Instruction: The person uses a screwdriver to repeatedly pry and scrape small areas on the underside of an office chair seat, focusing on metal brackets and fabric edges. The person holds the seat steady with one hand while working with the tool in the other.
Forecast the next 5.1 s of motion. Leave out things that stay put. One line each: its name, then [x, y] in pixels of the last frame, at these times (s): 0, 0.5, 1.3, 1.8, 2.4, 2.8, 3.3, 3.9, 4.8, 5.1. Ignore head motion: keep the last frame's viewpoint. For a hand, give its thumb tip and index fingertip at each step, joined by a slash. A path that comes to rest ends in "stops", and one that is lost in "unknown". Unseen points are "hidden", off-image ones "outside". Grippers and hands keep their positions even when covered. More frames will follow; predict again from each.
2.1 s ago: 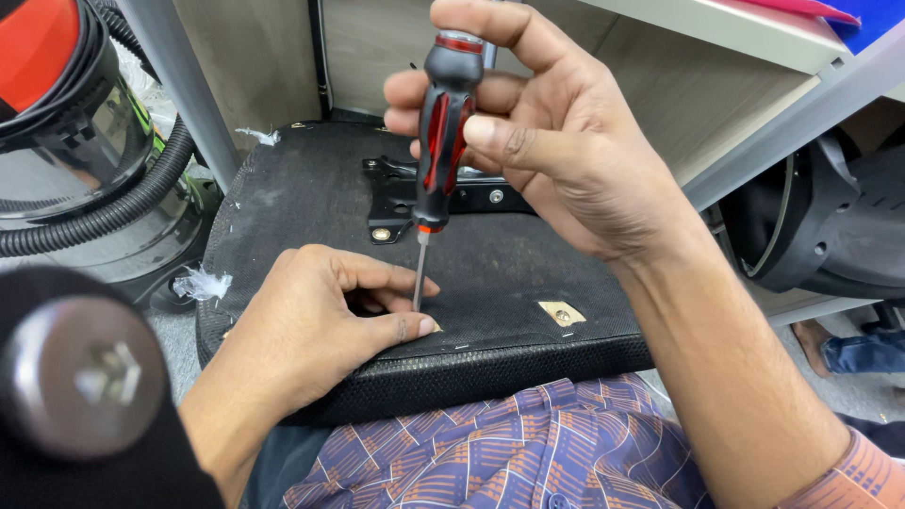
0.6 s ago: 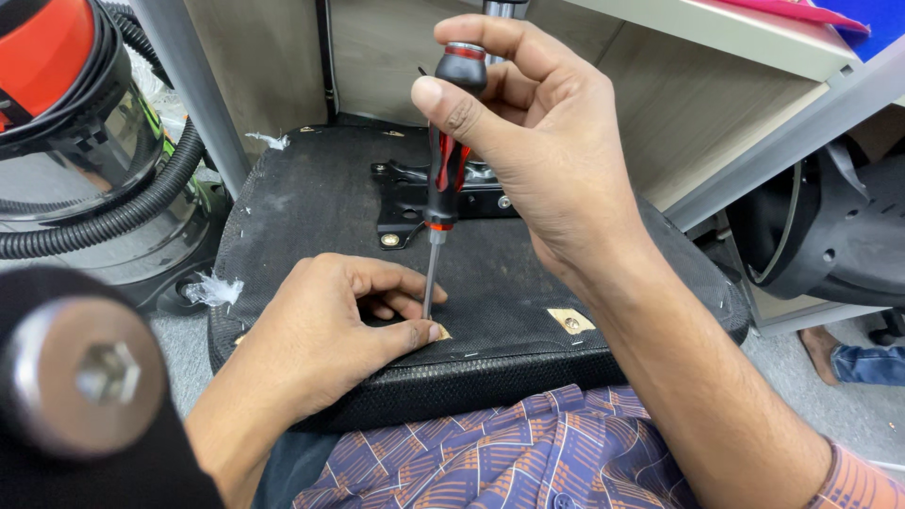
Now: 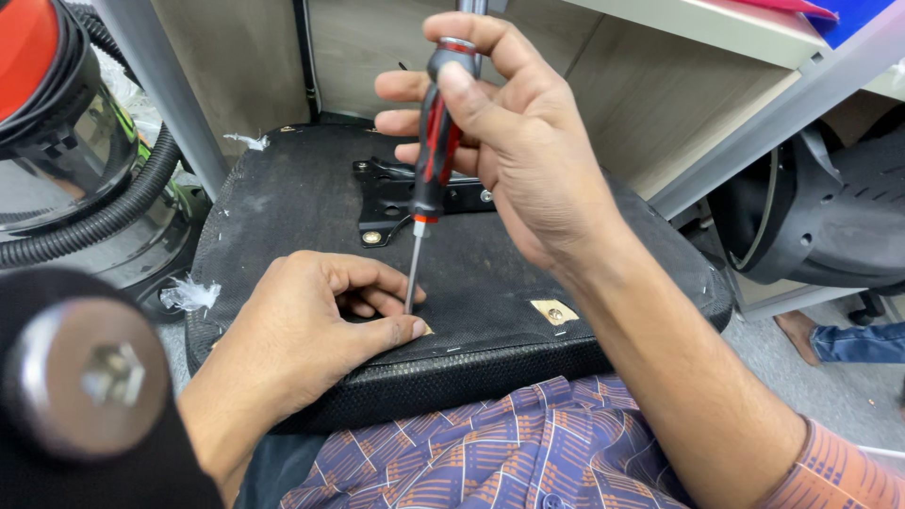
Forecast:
red and black screwdriver: [434, 163] [408, 162] [415, 167] [410, 164] [439, 161] [415, 165] [410, 166] [412, 164] [419, 173] [422, 164]
left hand: [420, 330]/[415, 300] [425, 329]/[408, 319] [424, 334]/[417, 307] [420, 331]/[418, 303] [423, 332]/[416, 303] [423, 329]/[410, 311] [425, 326]/[404, 322] [419, 326]/[418, 298] [423, 326]/[407, 317] [423, 329]/[416, 303]
right hand: [440, 67]/[430, 37] [422, 93]/[403, 33] [398, 121]/[405, 34] [394, 108]/[401, 14] [478, 109]/[456, 26] [408, 108]/[405, 28] [430, 99]/[400, 18] [405, 118]/[399, 1] [417, 122]/[417, 24] [389, 114]/[409, 22]

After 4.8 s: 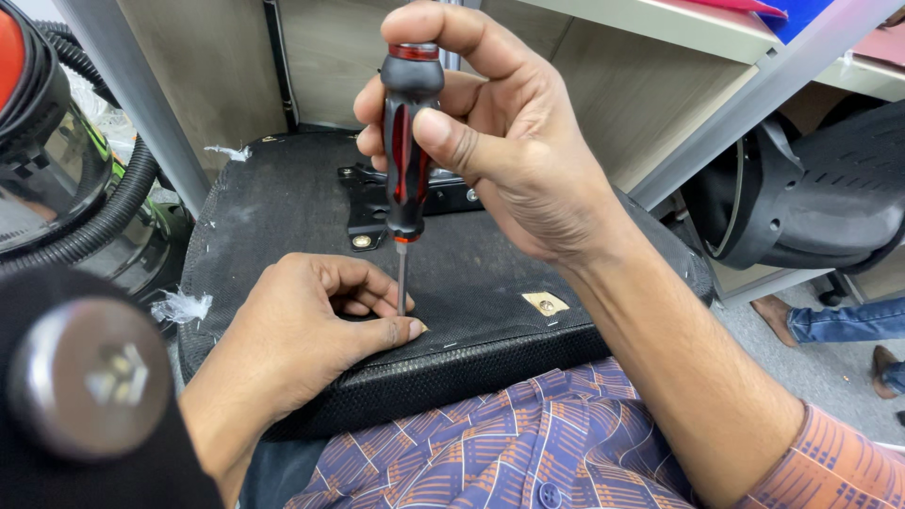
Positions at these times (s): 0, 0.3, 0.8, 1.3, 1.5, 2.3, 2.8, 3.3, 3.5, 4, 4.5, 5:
red and black screwdriver: [407, 175] [410, 168] [403, 169] [399, 171] [414, 170] [399, 168] [406, 165] [411, 173] [405, 188] [396, 184] [392, 174] [379, 171]
left hand: [419, 329]/[402, 320] [418, 331]/[410, 306] [417, 330]/[414, 303] [422, 333]/[416, 308] [418, 334]/[415, 305] [416, 330]/[409, 309] [401, 332]/[395, 309] [388, 347]/[386, 331] [386, 354]/[381, 336] [399, 346]/[391, 332] [404, 344]/[390, 326] [404, 339]/[393, 325]
right hand: [403, 125]/[398, 32] [376, 120]/[391, 31] [395, 109]/[393, 26] [383, 124]/[380, 26] [405, 124]/[385, 7] [390, 129]/[373, 21] [415, 109]/outside [400, 111]/[390, 37] [406, 133]/[393, 45] [384, 100]/[369, 45] [374, 77]/[356, 34] [412, 59]/[378, 47]

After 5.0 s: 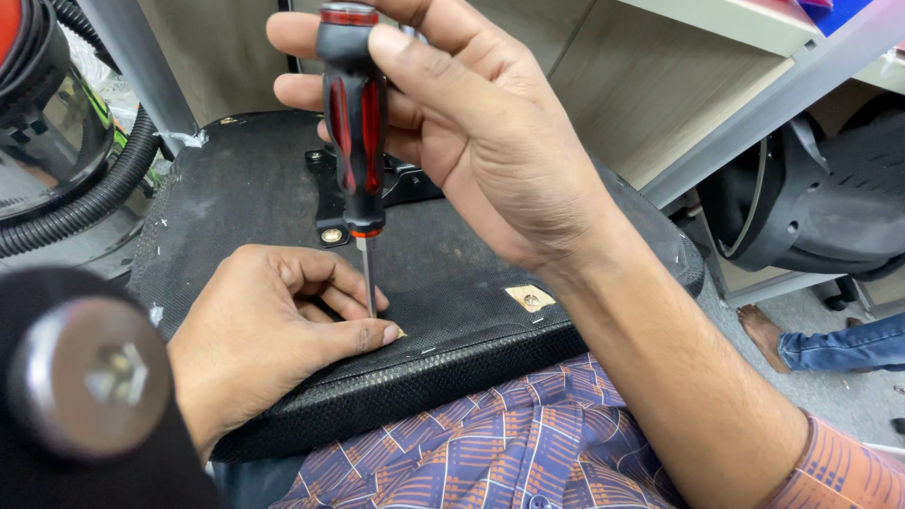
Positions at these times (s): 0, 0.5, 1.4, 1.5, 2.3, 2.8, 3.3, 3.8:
red and black screwdriver: [361, 161] [379, 153] [390, 165] [378, 168] [410, 175] [417, 171] [401, 177] [406, 175]
right hand: [396, 39]/[361, 24] [368, 75]/outside [364, 76]/[368, 9] [370, 76]/[357, 4] [428, 49]/[414, 43] [439, 50]/[425, 46] [432, 50]/[407, 26] [443, 46]/[415, 29]

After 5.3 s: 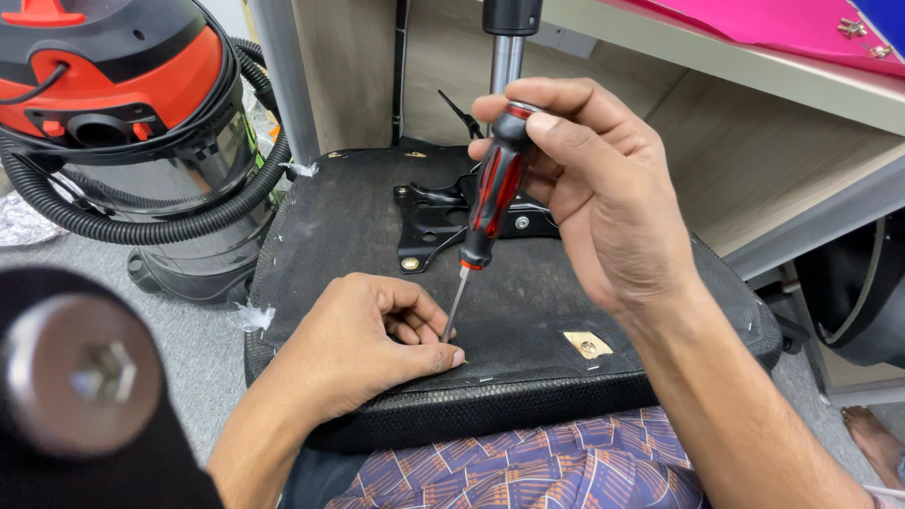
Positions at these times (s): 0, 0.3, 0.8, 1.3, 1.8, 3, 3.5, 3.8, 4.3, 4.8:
red and black screwdriver: [491, 212] [492, 210] [482, 207] [490, 216] [487, 222] [486, 217] [456, 220] [472, 220] [516, 230] [499, 222]
left hand: [458, 360]/[442, 346] [455, 359]/[442, 344] [455, 360]/[443, 347] [457, 360]/[441, 345] [453, 361]/[445, 346] [452, 364]/[445, 348] [450, 362]/[458, 337] [450, 367]/[456, 337] stops
right hand: [537, 128]/[524, 106] [538, 126]/[531, 97] [525, 147]/[517, 93] [537, 141]/[519, 106] [516, 112]/[510, 103] [536, 135]/[508, 97] [464, 175]/[483, 96] [467, 194]/[512, 88] [489, 176]/[513, 112] [481, 176]/[500, 94]

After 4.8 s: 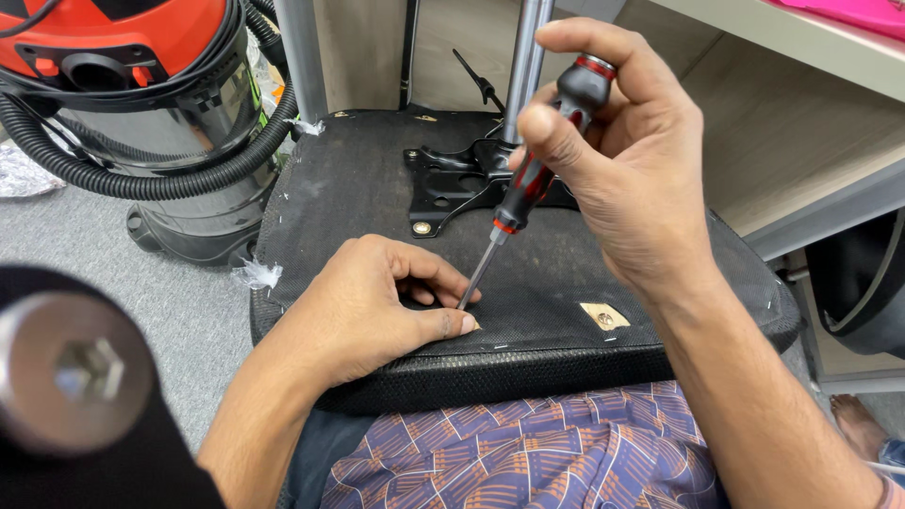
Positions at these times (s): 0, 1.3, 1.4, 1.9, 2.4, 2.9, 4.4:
red and black screwdriver: [533, 177] [533, 171] [527, 167] [498, 168] [522, 181] [517, 176] [499, 165]
right hand: [519, 123]/[543, 34] [580, 90]/[572, 43] [577, 100]/[572, 29] [511, 107]/[535, 22] [505, 99]/[533, 37] [538, 86]/[535, 24] [543, 128]/[529, 20]

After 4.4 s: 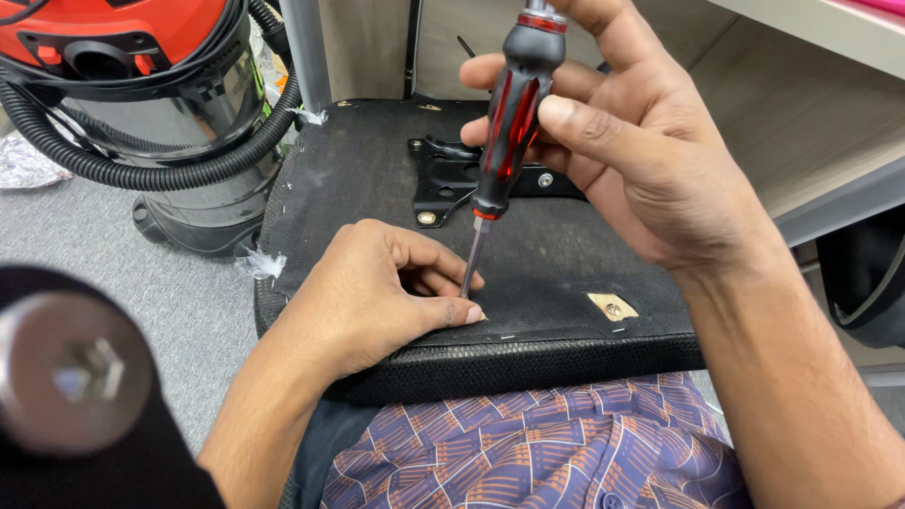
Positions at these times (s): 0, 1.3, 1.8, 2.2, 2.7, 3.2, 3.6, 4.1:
red and black screwdriver: [505, 153] [542, 151] [542, 148] [512, 163] [537, 161] [532, 163] [517, 172] [557, 167]
left hand: [471, 314]/[471, 289] [478, 308]/[474, 271] [484, 312]/[484, 280] [491, 317]/[491, 287] [482, 313]/[484, 283] [475, 313]/[489, 284] [336, 142]/[387, 147] [144, 170]/[248, 134]
right hand: [551, 113]/outside [579, 98]/outside [571, 83]/outside [498, 122]/[519, 18] [537, 122]/[525, 19] [498, 104]/[539, 39] [517, 119]/[516, 82] [605, 83]/[584, 76]

